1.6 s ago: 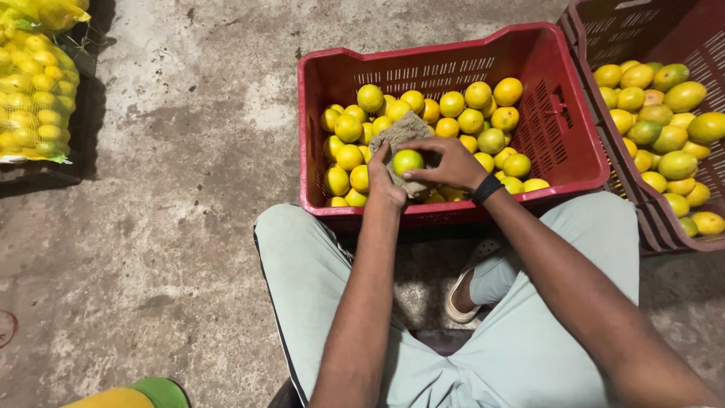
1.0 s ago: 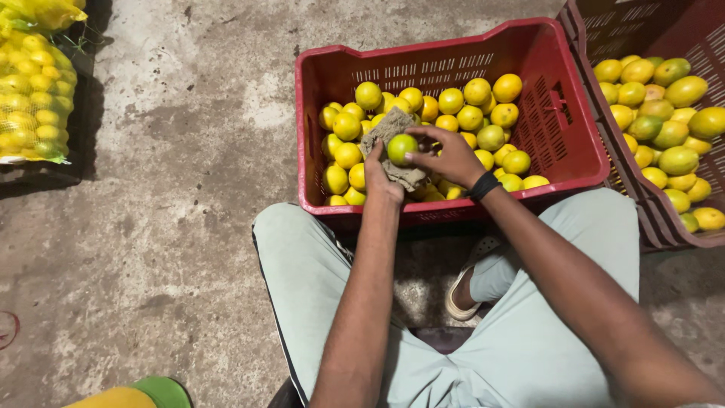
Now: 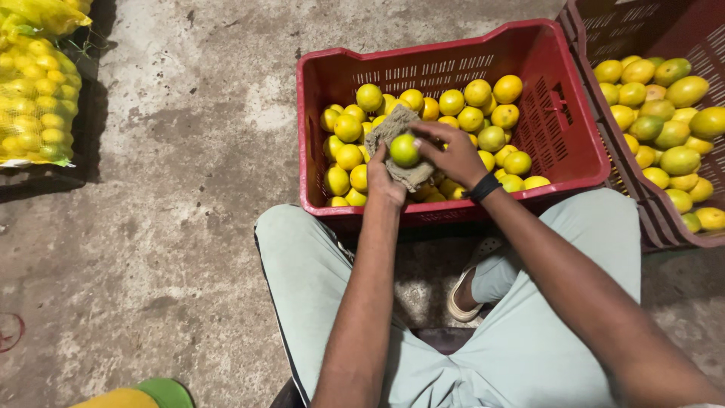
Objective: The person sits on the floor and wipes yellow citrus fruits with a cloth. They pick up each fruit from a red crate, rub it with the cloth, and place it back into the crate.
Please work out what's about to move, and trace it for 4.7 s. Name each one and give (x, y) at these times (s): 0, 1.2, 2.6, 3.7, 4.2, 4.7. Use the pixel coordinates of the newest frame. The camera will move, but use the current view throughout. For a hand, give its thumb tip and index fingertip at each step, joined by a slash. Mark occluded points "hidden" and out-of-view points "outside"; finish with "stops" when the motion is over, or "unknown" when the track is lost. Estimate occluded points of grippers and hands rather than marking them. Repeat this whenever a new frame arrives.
green-yellow citrus fruit: (404, 151) (412, 149) (415, 143) (406, 158) (418, 142) (406, 154)
right hand: (416, 146)/(410, 124) (410, 166)/(410, 131) (405, 165)/(408, 130) (403, 177)/(400, 141) (408, 161)/(414, 124) (407, 172)/(404, 136)

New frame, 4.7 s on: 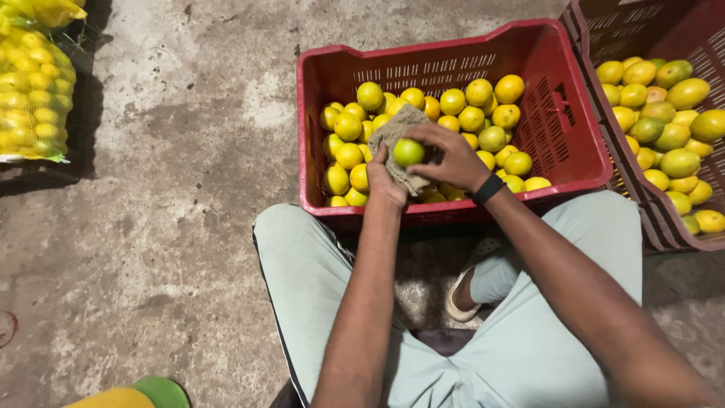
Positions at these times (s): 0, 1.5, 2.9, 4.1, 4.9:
right hand: (409, 172)/(406, 135) (418, 163)/(410, 124) (411, 172)/(408, 132) (416, 160)/(420, 124) (413, 161)/(421, 129)

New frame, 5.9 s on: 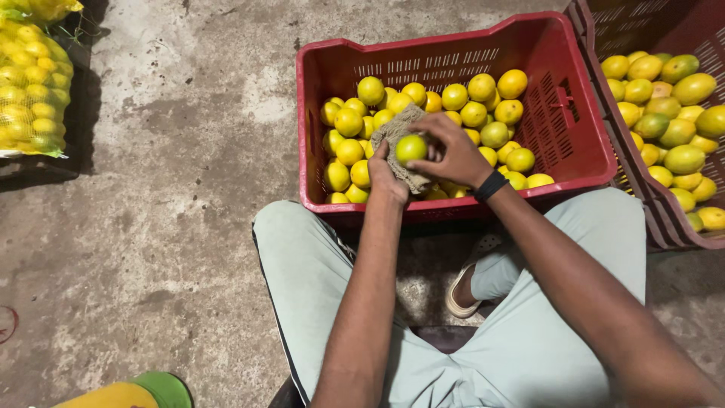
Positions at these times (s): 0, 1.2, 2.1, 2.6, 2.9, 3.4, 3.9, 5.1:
grey-beige cloth: (402, 145) (404, 151) (404, 152) (403, 151) (402, 151) (405, 154) (400, 145) (412, 156)
green-yellow citrus fruit: (411, 151) (425, 134) (424, 137) (424, 143) (417, 148) (416, 140) (408, 158) (662, 99)
right hand: (411, 167)/(411, 128) (415, 153)/(424, 117) (415, 157)/(423, 118) (415, 161)/(416, 124) (410, 167)/(410, 130) (423, 136)/(422, 120) (411, 176)/(399, 144) (494, 80)/(507, 66)

